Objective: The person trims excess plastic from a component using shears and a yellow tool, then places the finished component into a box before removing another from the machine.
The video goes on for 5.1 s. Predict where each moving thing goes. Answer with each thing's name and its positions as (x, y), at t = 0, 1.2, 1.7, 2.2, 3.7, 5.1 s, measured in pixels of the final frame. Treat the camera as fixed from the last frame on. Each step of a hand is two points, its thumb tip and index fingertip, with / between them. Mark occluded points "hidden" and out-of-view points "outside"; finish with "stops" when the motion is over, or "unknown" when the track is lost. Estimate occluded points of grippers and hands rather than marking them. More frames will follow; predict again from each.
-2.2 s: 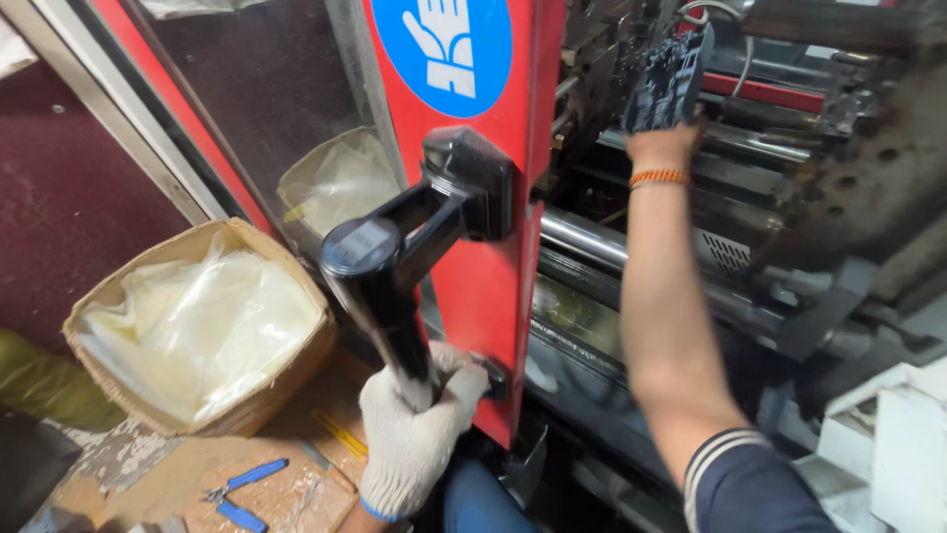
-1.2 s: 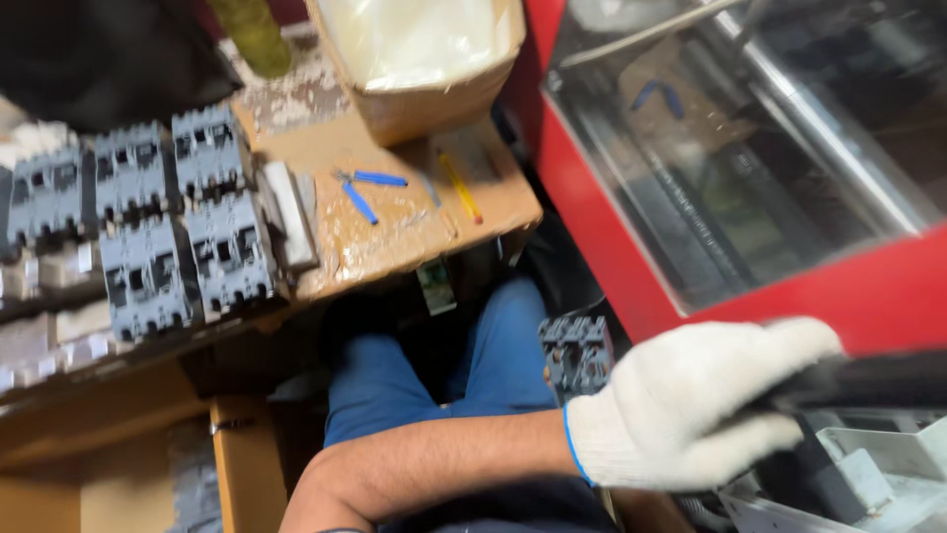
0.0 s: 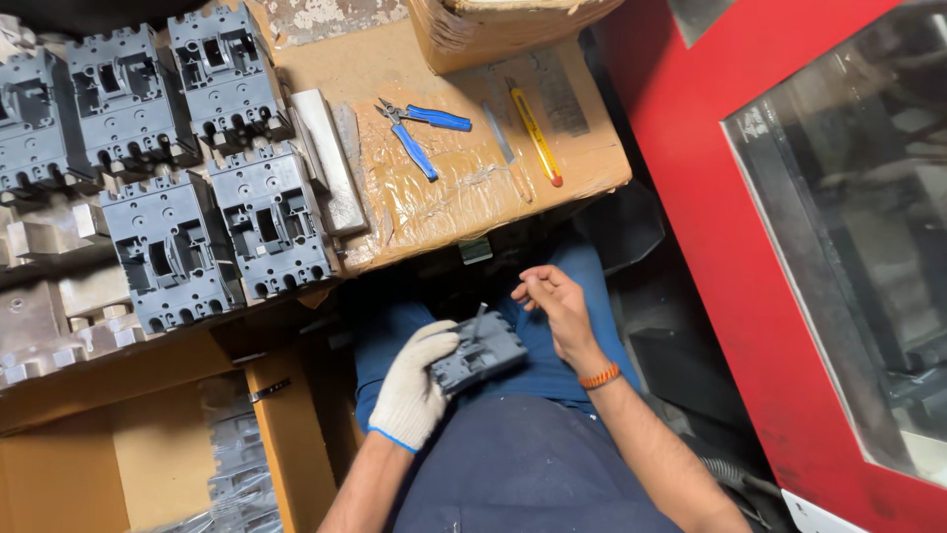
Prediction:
grey molded plastic housing: (478, 352) (413, 327) stops
left hand: (447, 337)/(452, 325) (373, 322)/(390, 303) (367, 321)/(387, 304) (367, 321)/(387, 304) (365, 325)/(386, 305) (352, 323)/(383, 307)
right hand: (538, 277)/(521, 276) (484, 269)/(486, 262) (486, 269)/(480, 259) (485, 270)/(486, 261) (484, 269)/(488, 257) (490, 260)/(491, 233)

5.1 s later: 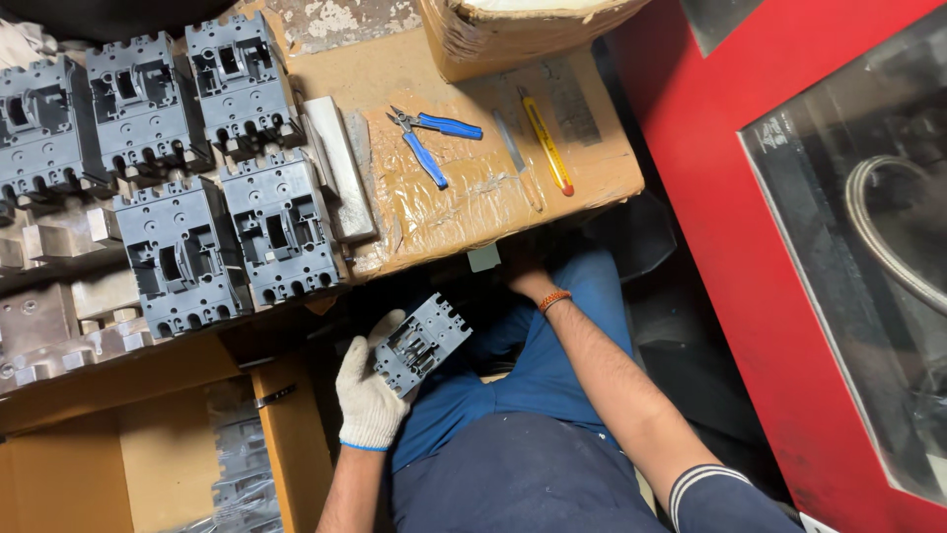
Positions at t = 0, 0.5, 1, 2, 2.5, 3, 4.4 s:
left hand: (357, 339)/(390, 323) (380, 342)/(402, 328) (397, 351)/(406, 326) (386, 348)/(401, 322) (383, 336)/(403, 312) (386, 330)/(406, 307) (381, 344)/(397, 323)
right hand: (496, 270)/(498, 242) (490, 280)/(493, 250) (487, 275)/(490, 257) (486, 257)/(490, 237) (480, 241)/(483, 219) (479, 243)/(480, 221) (491, 276)/(480, 260)

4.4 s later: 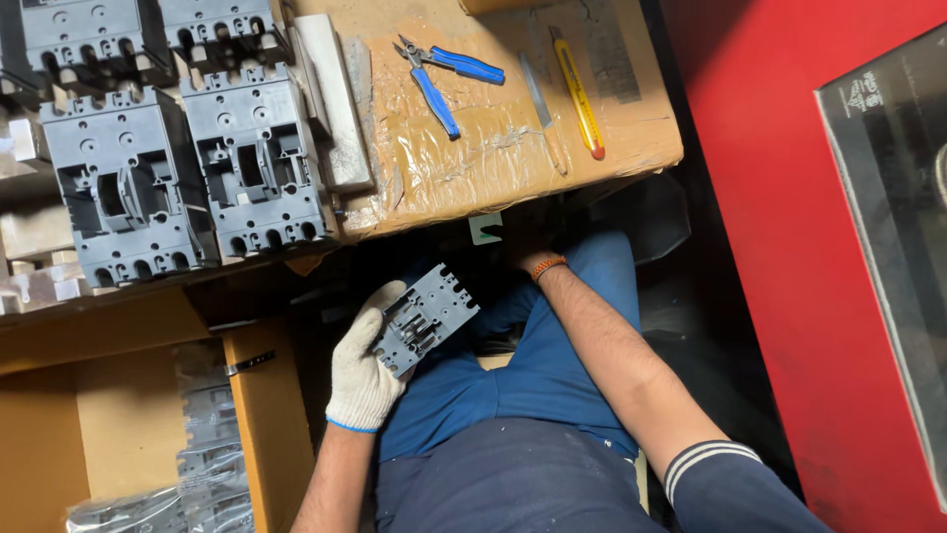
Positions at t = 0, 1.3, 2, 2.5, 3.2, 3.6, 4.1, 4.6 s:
grey molded plastic housing: (423, 320) (425, 321) (431, 326) (496, 305) (532, 129) (526, 131) (534, 134) (499, 140)
blue-handled shears: (441, 78) (441, 78) (435, 79) (574, 259) (558, 213) (544, 213) (553, 213) (613, 251)
left hand: (374, 314)/(393, 292) (376, 313)/(394, 291) (382, 316)/(399, 297) (475, 284)/(472, 244) (638, 52)/(551, 62) (626, 62)/(549, 61) (589, 92)/(574, 11) (501, 172)/(473, 138)
right hand: (496, 247)/(485, 229) (511, 185)/(510, 160) (442, 106)/(455, 60) (582, 256)/(559, 251) (565, 243)/(597, 171) (562, 235)/(584, 166) (571, 246)/(590, 200) (596, 273)/(618, 218)

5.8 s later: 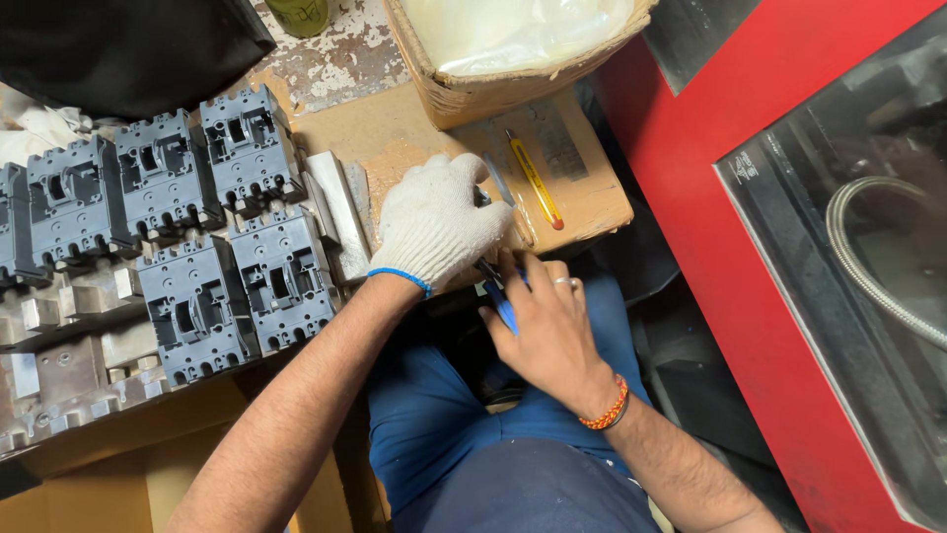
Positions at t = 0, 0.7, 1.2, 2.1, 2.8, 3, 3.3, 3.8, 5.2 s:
grey molded plastic housing: (462, 230) (459, 211) (460, 242) (432, 385) (429, 379) (444, 389) (469, 307) (498, 214) (499, 205)
blue-handled shears: (500, 299) (547, 296) (612, 299) (422, 212) (411, 196) stops
metal file with wooden handle: (509, 200) (509, 200) (509, 200) (509, 200) (504, 203) (540, 280) (546, 332) (527, 306) (519, 279)
left hand: (501, 208)/(477, 180) (502, 208)/(467, 184) (500, 241)/(469, 198) (396, 365)/(412, 355) (395, 364)/(407, 352) (411, 369)/(420, 350) (483, 318)/(467, 279) (535, 208)/(511, 209) (549, 204)/(504, 210)
right hand: (487, 314)/(506, 265) (542, 312)/(536, 285) (622, 277)/(611, 274) (427, 228)/(438, 182) (518, 214)/(523, 216) (546, 278)/(542, 282) (554, 330)/(546, 348) (531, 315)/(538, 346) (518, 280)/(527, 312)

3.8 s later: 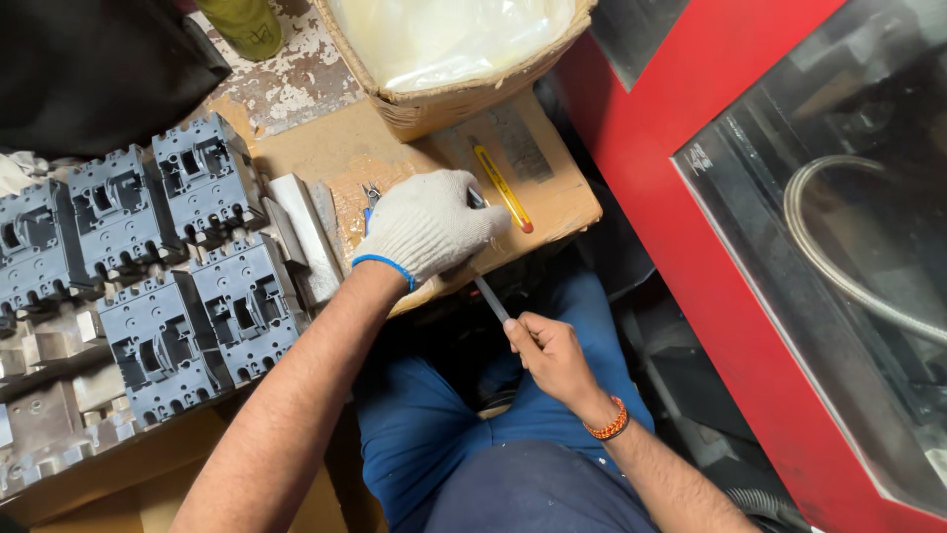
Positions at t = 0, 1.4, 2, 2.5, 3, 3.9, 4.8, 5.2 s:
grey molded plastic housing: (462, 227) (463, 216) (455, 236) (460, 245) (451, 234) (452, 247) (462, 248) (449, 231)
metal file with wooden handle: (503, 315) (495, 291) (511, 350) (522, 323) (488, 291) (556, 315) stops
left hand: (497, 218)/(476, 219) (512, 212)/(470, 220) (506, 210)/(470, 233) (511, 218)/(471, 235) (506, 213)/(470, 224) (500, 217)/(466, 230) (467, 258)/(465, 222) (464, 250)/(459, 191)
right hand: (510, 323)/(520, 353) (494, 288)/(505, 320) (516, 349)/(532, 374) (529, 327)/(541, 355) (487, 288)/(500, 315) (556, 319)/(564, 345) (550, 312)/(558, 337) (551, 311)/(558, 336)

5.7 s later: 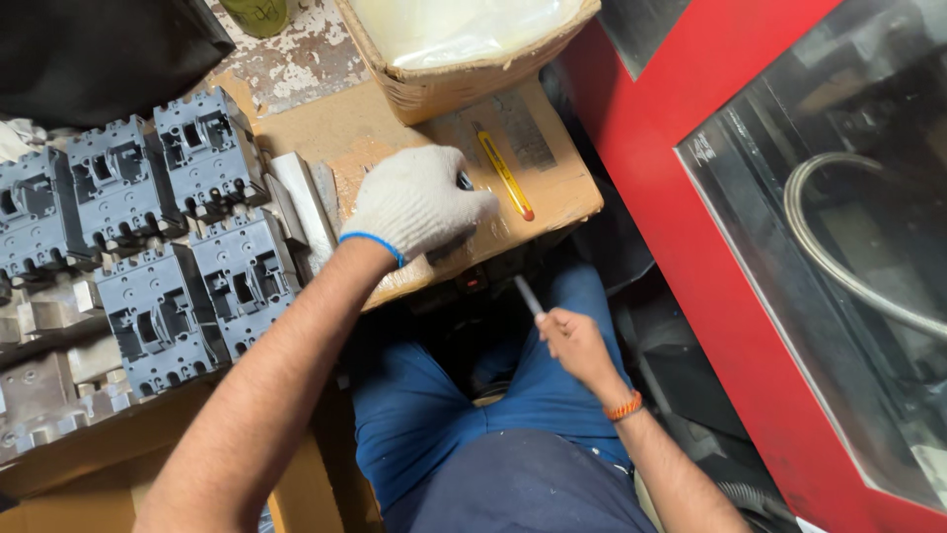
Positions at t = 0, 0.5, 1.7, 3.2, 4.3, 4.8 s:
grey molded plastic housing: (450, 219) (442, 215) (444, 209) (445, 232) (408, 400) (406, 399)
metal file with wooden handle: (539, 312) (485, 285) (475, 257) (499, 340) (460, 207) (462, 207)
left hand: (483, 208)/(455, 208) (491, 197)/(457, 202) (492, 203)/(462, 200) (497, 212)/(468, 178) (365, 382)/(385, 376) (361, 380)/(385, 372)
right hand: (541, 313)/(545, 336) (485, 286)/(495, 317) (477, 265)/(484, 291) (504, 344)/(523, 372) (464, 221)/(479, 219) (500, 195)/(514, 192)

